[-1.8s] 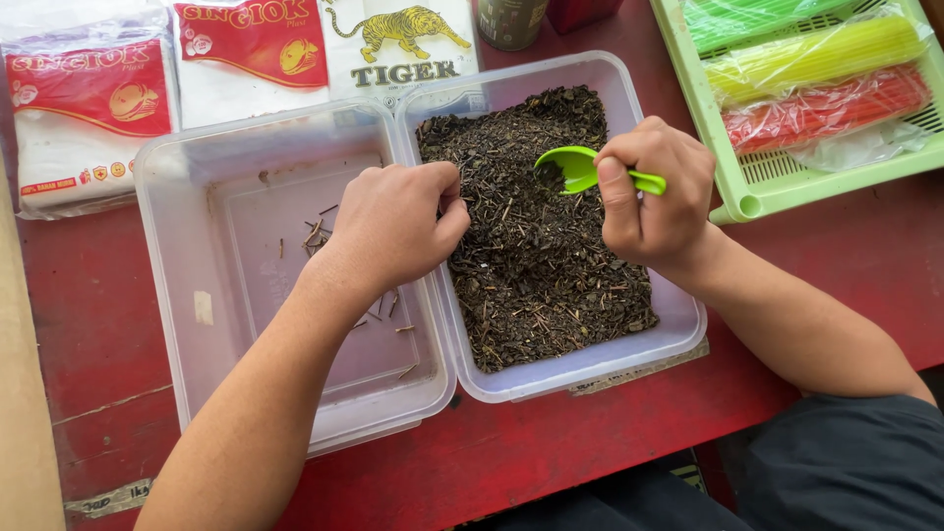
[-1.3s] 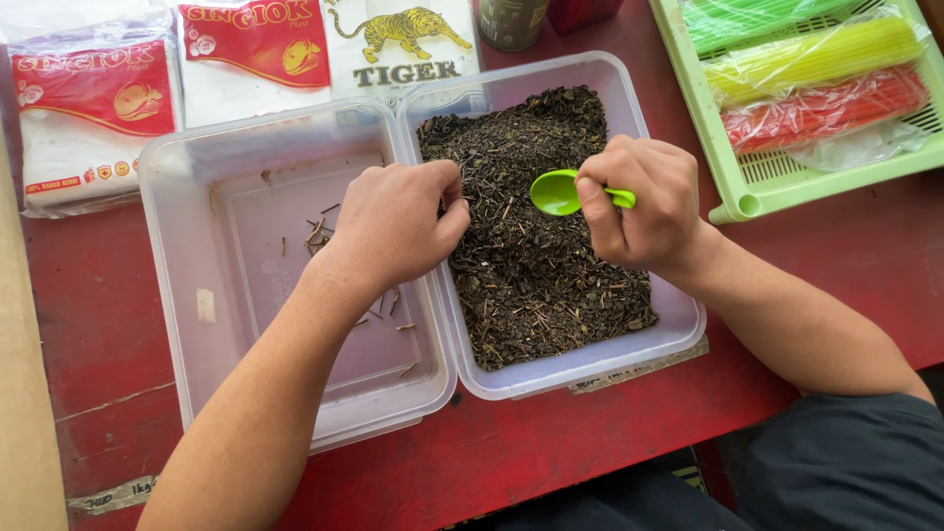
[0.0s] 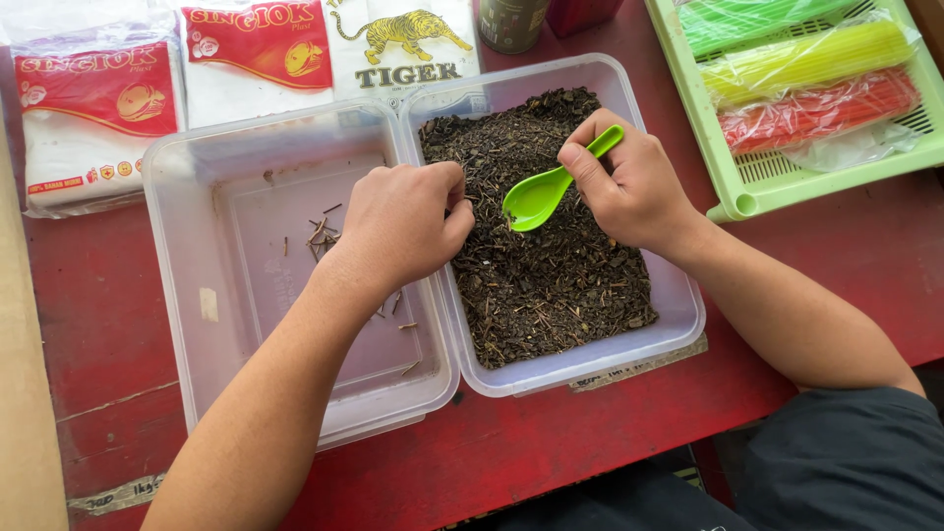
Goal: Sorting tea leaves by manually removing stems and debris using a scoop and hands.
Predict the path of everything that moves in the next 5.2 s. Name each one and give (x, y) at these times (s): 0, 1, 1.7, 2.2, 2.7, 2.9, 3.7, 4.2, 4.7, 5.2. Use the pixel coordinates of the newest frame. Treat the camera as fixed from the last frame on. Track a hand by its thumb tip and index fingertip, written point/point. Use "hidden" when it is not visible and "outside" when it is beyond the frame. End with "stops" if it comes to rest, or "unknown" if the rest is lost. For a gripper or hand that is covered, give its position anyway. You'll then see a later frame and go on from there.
green plastic scoop: (555, 183) (553, 164) (559, 154) (566, 171) (554, 174) (562, 154) (568, 174) (569, 209) (597, 211) (592, 200)
left hand: (463, 204)/(447, 209) (500, 190)/(451, 224) (473, 199)/(464, 213) (467, 191)/(473, 188) (352, 209)/(341, 226) (372, 224)/(350, 238) (477, 189)/(457, 200) (486, 191)/(459, 206) (492, 181)/(459, 204) (493, 186)/(457, 206)
right hand: (570, 139)/(569, 159) (577, 135)/(569, 145) (577, 175)/(563, 156) (580, 199)/(560, 181) (579, 190)/(565, 171) (584, 176)/(562, 149) (573, 161)/(582, 170) (566, 176)/(579, 196) (595, 140)/(609, 160) (582, 132)/(599, 145)

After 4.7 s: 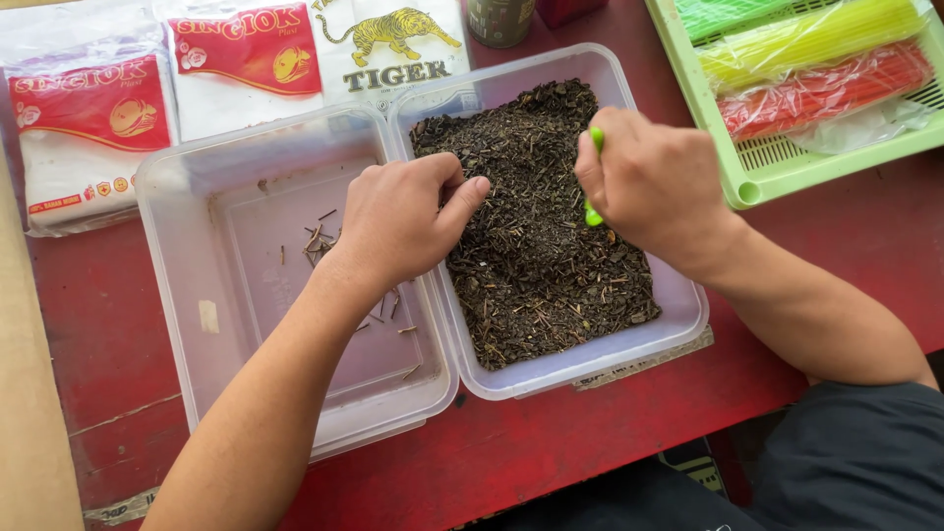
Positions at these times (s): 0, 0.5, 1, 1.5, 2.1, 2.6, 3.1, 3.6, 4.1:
green plastic scoop: (592, 207) (586, 194) (546, 174) (567, 158) (573, 215) (535, 155) (562, 163) (563, 196) (565, 192)
left hand: (482, 180)/(451, 205) (483, 185)/(449, 207) (482, 185)/(452, 206) (470, 185)/(451, 205) (464, 181)/(447, 201) (467, 183)/(449, 203) (460, 190)/(452, 187) (485, 234)/(453, 187) (492, 228)/(455, 188)
right hand: (586, 134)/(603, 154) (573, 125)/(592, 138) (555, 187)/(548, 170) (571, 140)/(567, 137) (555, 172)/(577, 189) (531, 134)/(533, 138) (585, 144)/(574, 143) (571, 160)/(571, 172) (576, 141)/(571, 160)

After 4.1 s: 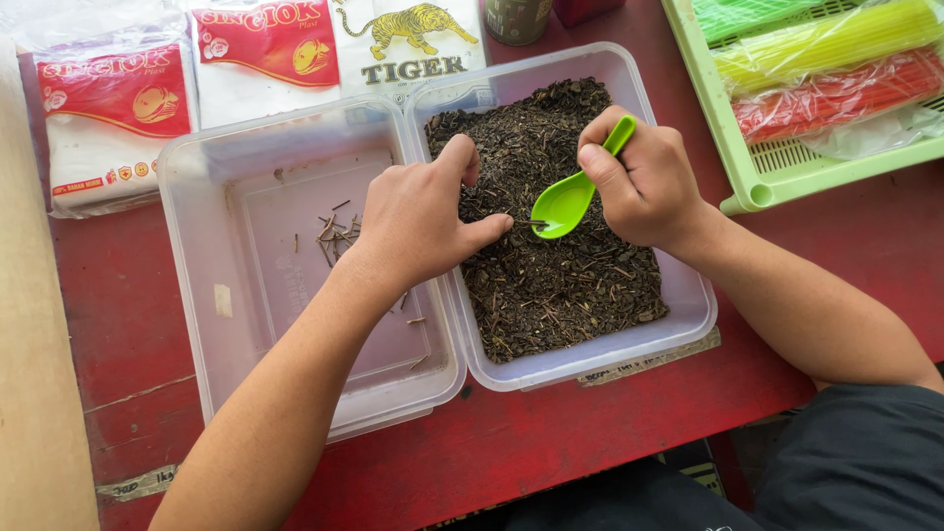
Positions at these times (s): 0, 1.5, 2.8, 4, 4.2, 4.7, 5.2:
green plastic scoop: (577, 189) (570, 168) (577, 160) (559, 174) (548, 177) (544, 198) (554, 220)
left hand: (504, 223)/(468, 182) (484, 209)/(486, 212) (384, 240)/(375, 225) (473, 196)/(466, 200) stops
right hand: (590, 139)/(584, 158) (580, 187)/(569, 176) (606, 189)/(587, 160) (575, 179)/(564, 167) (565, 191)/(551, 176) (551, 198)/(543, 190) (567, 231)/(557, 219)

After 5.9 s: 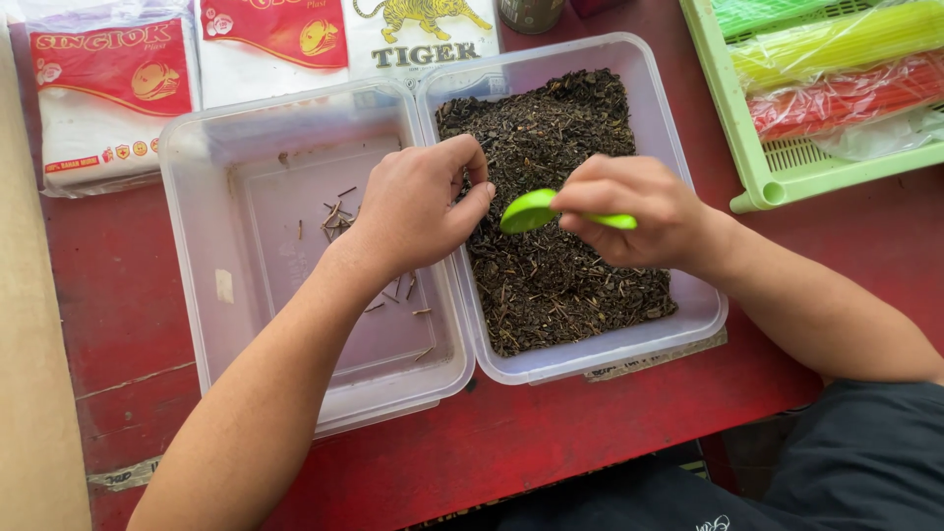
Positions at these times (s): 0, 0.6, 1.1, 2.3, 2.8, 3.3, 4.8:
green plastic scoop: (552, 211) (537, 172) (585, 159) (595, 144) (565, 170) (543, 156) (562, 159)
left hand: (487, 187)/(473, 187) (482, 181)/(473, 185) (478, 176)/(469, 181) (483, 180)/(471, 182) (476, 191)/(479, 173) (476, 198)/(467, 182) (512, 212)/(485, 200)
right hand: (568, 217)/(552, 203) (560, 195)/(536, 177) (591, 156)/(590, 157) (604, 150)/(602, 141) (580, 180)/(570, 176) (562, 162)/(548, 148) (585, 147)/(573, 145)

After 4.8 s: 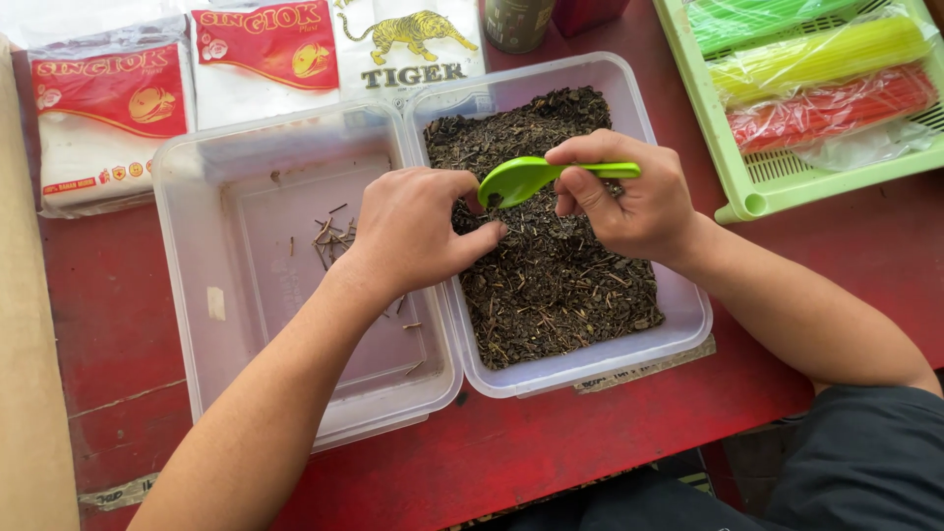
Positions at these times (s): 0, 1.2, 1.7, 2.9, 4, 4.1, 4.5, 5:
green plastic scoop: (544, 176) (573, 172) (575, 181) (593, 159) (585, 165) (584, 161) (576, 157) (558, 165)
left hand: (498, 227)/(472, 215) (476, 215)/(479, 211) (471, 204)/(483, 204) (475, 210)/(476, 213) stops
right hand: (565, 164)/(554, 162) (581, 177)/(579, 164) (588, 162)/(587, 169) (602, 114)/(615, 133) (598, 110)/(600, 132) (601, 106)/(599, 127) (591, 108)/(593, 126) (560, 135)/(555, 142)

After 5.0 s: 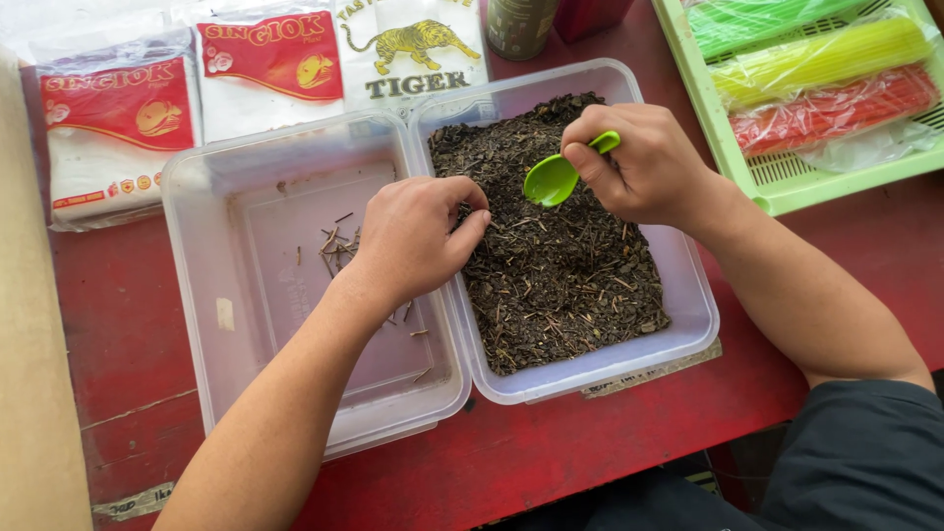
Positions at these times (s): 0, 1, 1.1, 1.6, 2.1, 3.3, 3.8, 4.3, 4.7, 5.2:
green plastic scoop: (562, 171) (539, 177) (543, 176) (565, 198) (579, 179) (575, 159) (554, 207) (559, 188) (546, 215) (556, 215)
left hand: (482, 216)/(478, 211) (486, 218)/(479, 230) (486, 215)/(481, 226) (481, 210)/(481, 214) (481, 205)/(483, 209) (471, 217)/(476, 161) (461, 217)/(467, 210) (455, 224)/(464, 219) (461, 221)/(466, 218) (491, 219)/(479, 218)
right hand: (564, 141)/(558, 148) (552, 138)/(550, 150) (559, 141)/(555, 150) (582, 214)/(560, 198) (613, 166)/(586, 164) (615, 146)/(584, 139) (579, 214)/(552, 202) (580, 207)/(553, 188) (564, 216)/(536, 208) (569, 194)/(548, 201)

